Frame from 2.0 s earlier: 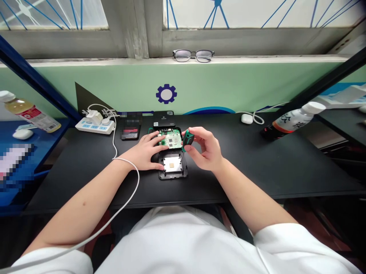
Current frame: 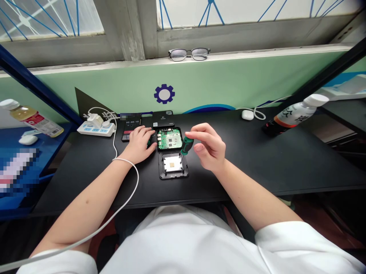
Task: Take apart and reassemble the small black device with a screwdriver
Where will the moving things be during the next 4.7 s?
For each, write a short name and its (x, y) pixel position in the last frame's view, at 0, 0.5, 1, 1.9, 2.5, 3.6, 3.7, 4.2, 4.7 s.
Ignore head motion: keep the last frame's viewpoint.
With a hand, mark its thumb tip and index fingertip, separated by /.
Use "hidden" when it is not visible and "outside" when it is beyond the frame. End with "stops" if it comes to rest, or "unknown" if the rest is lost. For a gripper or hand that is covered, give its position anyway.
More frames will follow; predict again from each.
green and black screwdriver: (186, 146) (188, 145) (187, 146) (186, 149) (189, 146) (186, 145) (186, 145) (194, 133) (204, 135)
black device cover with label and metal plate: (173, 165) (173, 165) (173, 165) (173, 165) (174, 164) (176, 164) (176, 164) (176, 166) (166, 141)
left hand: (155, 143)/(155, 132) (155, 144)/(158, 135) (156, 144)/(159, 136) (167, 159)/(170, 150) (172, 171)/(175, 158) (175, 170)/(171, 163) (175, 171)/(169, 164) (174, 171)/(171, 163) (161, 145)/(164, 140)
right hand: (196, 146)/(184, 137) (186, 145)/(196, 141) (196, 141)/(184, 135) (194, 145)/(181, 139) (179, 155)/(189, 144) (183, 149)/(187, 142) (182, 150)/(187, 141) (191, 131)/(200, 120) (197, 128)/(199, 123)

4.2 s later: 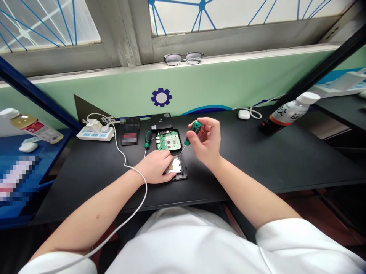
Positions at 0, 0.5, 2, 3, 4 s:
green and black screwdriver: (191, 135) (202, 136) (202, 132) stops
black device cover with label and metal plate: (175, 167) (163, 144) (172, 138) (169, 143) (168, 144)
black device base with green circuit board: (169, 141) (169, 141) (166, 145) (168, 151) (167, 151)
left hand: (174, 172)/(171, 165) (160, 147)/(162, 142) (160, 152)/(160, 149) (162, 155)/(160, 143) (160, 152)/(160, 144)
right hand: (188, 133)/(197, 122) (195, 129)/(197, 124) (174, 150)/(168, 132) (171, 155)/(164, 138) (166, 154)/(162, 135)

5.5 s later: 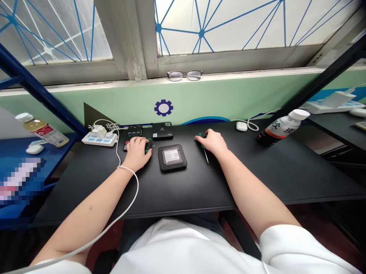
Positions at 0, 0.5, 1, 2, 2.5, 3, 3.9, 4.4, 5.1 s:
green and black screwdriver: (203, 142) (196, 132) (174, 139) (176, 136) (179, 136) (181, 137) (181, 137) (173, 138) (180, 141)
left hand: (149, 149)/(150, 143) (151, 150)/(153, 144) (151, 150)/(151, 144) (153, 151)/(152, 144) (154, 151)/(155, 146) (158, 156)/(162, 151) (159, 159)/(163, 148) (149, 149)/(151, 142) (153, 151)/(157, 151)
right hand: (196, 138)/(203, 136) (202, 124)/(202, 125) (178, 134)/(181, 134) (181, 132)/(184, 132) (186, 129)/(187, 131) (187, 130)/(188, 132) (186, 129)/(188, 131) (178, 136)/(181, 134) (185, 134)/(184, 133)

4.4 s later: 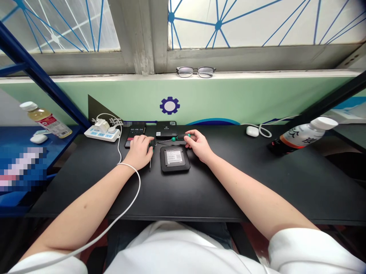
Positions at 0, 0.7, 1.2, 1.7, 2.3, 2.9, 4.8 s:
green and black screwdriver: (177, 139) (184, 143) (184, 144) (184, 145) (182, 137) (176, 140) (197, 133)
left hand: (150, 147)/(154, 140) (155, 150)/(159, 150) (161, 158)/(163, 158) (160, 161)/(165, 159) (147, 146)/(152, 146) (151, 148)/(155, 145) (171, 171)/(175, 147)
right hand: (182, 137)/(186, 135) (190, 134)/(189, 134) (189, 136)/(187, 135) (189, 138)/(186, 136) (189, 132)/(191, 132) (182, 138)/(184, 135) (205, 123)/(206, 124)

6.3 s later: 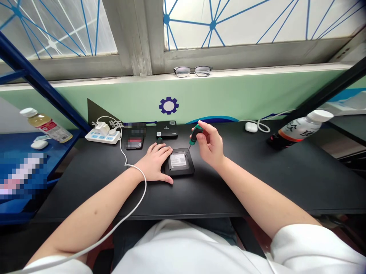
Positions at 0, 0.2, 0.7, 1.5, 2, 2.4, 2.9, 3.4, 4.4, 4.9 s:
green and black screwdriver: (194, 137) (193, 138) (192, 139) (193, 141) (191, 138) (192, 139) (190, 139) (192, 140) (192, 135) (172, 133)
right hand: (198, 136)/(195, 124) (196, 139)/(192, 127) (199, 136)/(191, 125) (195, 139)/(196, 133) (200, 132)/(191, 128) (193, 137)/(196, 133) (198, 134)/(189, 128) (191, 138)/(196, 133) (191, 136)/(190, 125) (170, 134)/(168, 124)

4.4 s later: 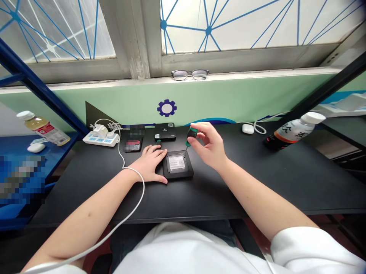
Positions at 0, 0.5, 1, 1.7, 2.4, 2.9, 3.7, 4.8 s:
green and black screwdriver: (190, 137) (170, 136) (169, 136) (169, 138) (171, 136) (168, 138) stops
right hand: (189, 139)/(189, 127) (169, 136)/(166, 126) (167, 138)/(165, 127) (166, 139)/(169, 134) (167, 135)/(172, 133) (173, 132)/(164, 130) (169, 137)/(163, 132) (168, 137)/(165, 131)

